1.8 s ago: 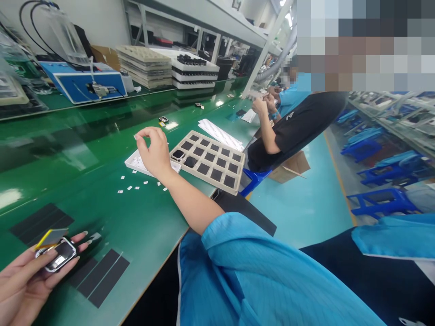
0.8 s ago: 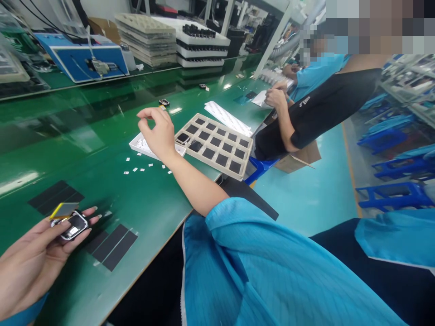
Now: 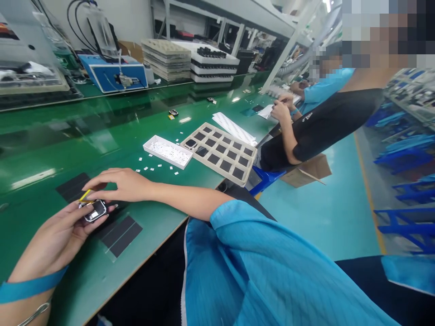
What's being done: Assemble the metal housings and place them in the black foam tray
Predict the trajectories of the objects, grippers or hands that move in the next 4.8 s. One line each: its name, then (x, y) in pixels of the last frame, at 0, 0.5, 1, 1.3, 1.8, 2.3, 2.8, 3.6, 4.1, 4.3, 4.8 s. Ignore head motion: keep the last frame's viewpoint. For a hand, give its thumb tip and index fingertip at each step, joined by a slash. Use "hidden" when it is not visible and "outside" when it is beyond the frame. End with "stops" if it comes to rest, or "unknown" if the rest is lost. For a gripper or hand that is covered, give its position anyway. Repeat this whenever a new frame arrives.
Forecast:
right hand: (90, 194)/(84, 199) (85, 199)/(77, 196) (88, 192)/(86, 192) (90, 194)/(90, 193) (100, 199)/(94, 201) (98, 205)/(102, 205) (98, 204)/(101, 207) (103, 201)/(104, 205) (99, 203)/(111, 202) (92, 199)/(87, 190) (93, 199)/(86, 196)

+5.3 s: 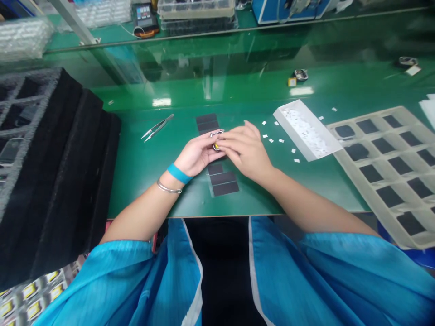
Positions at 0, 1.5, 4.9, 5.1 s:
metal watch housing with yellow battery: (217, 144) hidden hidden outside
metal watch housing with yellow battery: (300, 75) (300, 75) (259, 108) (255, 111)
right hand: (220, 146)/(215, 146) (229, 131)/(228, 122) (250, 115)/(257, 109) (249, 119)/(256, 111)

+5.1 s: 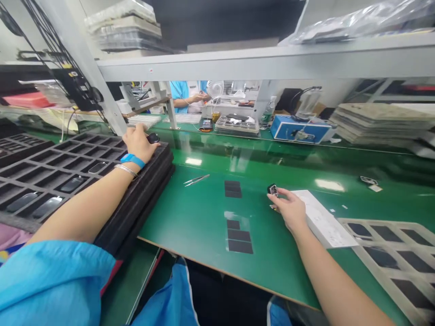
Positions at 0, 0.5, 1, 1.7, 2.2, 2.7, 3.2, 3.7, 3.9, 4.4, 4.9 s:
metal watch housing with yellow battery: (154, 139) (155, 143) (157, 148) stops
metal watch housing with yellow battery: (273, 190) (274, 190) (249, 185) (243, 194) (245, 194) (239, 190) (232, 186) (238, 191) (238, 191) (239, 193) (244, 194)
left hand: (161, 145)/(146, 129) (161, 134)/(146, 132) (243, 201)/(241, 188) (246, 201)/(242, 188) (247, 200)/(243, 193) (239, 190)/(239, 182) (233, 186)/(232, 178) (242, 200)/(237, 184) (243, 198)/(237, 185) (239, 201)/(238, 187) (246, 197)/(240, 184)
right hand: (267, 194)/(274, 191) (268, 194)/(274, 190) (246, 189)/(251, 180) (249, 193)/(244, 192) (248, 193)/(245, 195) (273, 179)/(260, 180) (253, 193)/(246, 195) (235, 196)/(235, 196) (235, 197)/(234, 196) (235, 199)/(237, 199) (312, 194)/(309, 194)

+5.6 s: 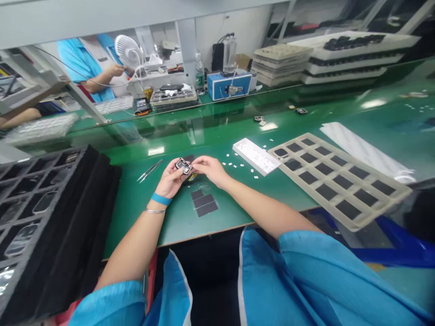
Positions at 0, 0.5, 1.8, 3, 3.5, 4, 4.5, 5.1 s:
metal watch housing with yellow battery: (184, 167) (189, 168) (191, 177) stops
left hand: (185, 169)/(182, 160) (193, 174)/(186, 163) (193, 174)/(194, 170) stops
right hand: (192, 166)/(192, 166) (194, 169)/(193, 172) (194, 167)/(190, 158) (192, 176)/(198, 175) (189, 178)/(195, 174) (189, 175)/(198, 172) (188, 179)/(196, 174) (192, 175)/(194, 166)

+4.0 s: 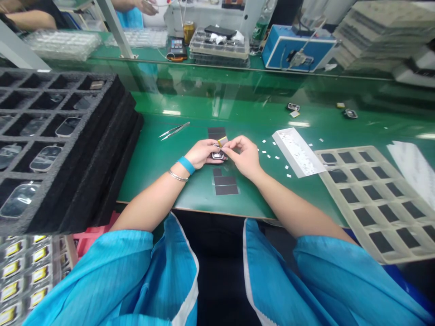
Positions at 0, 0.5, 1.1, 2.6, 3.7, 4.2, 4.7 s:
metal watch housing with yellow battery: (217, 153) (217, 153) (217, 152) (223, 146) (37, 55) (52, 69) (64, 80)
metal watch housing with yellow battery: (293, 107) (293, 107) (293, 107) (293, 107) (293, 107) (293, 107) (264, 98)
left hand: (222, 151)/(223, 147) (223, 151)/(222, 147) (221, 150)/(222, 146) (229, 148)/(230, 138) (77, 69)/(34, 35) (67, 72)/(62, 83) (188, 195)/(208, 164)
right hand: (221, 148)/(231, 148) (219, 152)/(228, 149) (221, 149)/(227, 139) (222, 152)/(222, 135) (226, 148)/(225, 143) (285, 92)/(285, 85) (258, 98)/(263, 90)

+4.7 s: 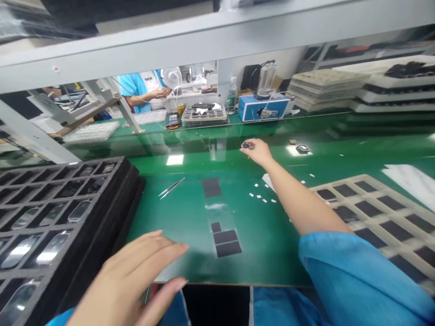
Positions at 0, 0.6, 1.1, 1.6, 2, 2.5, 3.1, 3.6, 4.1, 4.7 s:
metal watch housing with yellow battery: (248, 146) (219, 195) (219, 198) (221, 197) (223, 199) (214, 201) (213, 206) (211, 202) (223, 216) (220, 212)
left hand: (174, 282)/(188, 248) (216, 196)/(215, 186) (221, 201)/(213, 188) (222, 202)/(212, 189) (219, 196)/(214, 186) (214, 197)/(213, 184) (217, 203)/(211, 190) (210, 199)/(207, 184) (220, 209)/(225, 197) (225, 204)/(226, 199)
right hand: (241, 150)/(243, 143) (214, 200)/(211, 195) (216, 199)/(213, 201) (218, 200)/(215, 200) (223, 194)/(220, 196) (275, 178)/(268, 177) (224, 200)/(221, 203) (221, 211)/(218, 200) (224, 201)/(221, 195) (223, 197)/(219, 188)

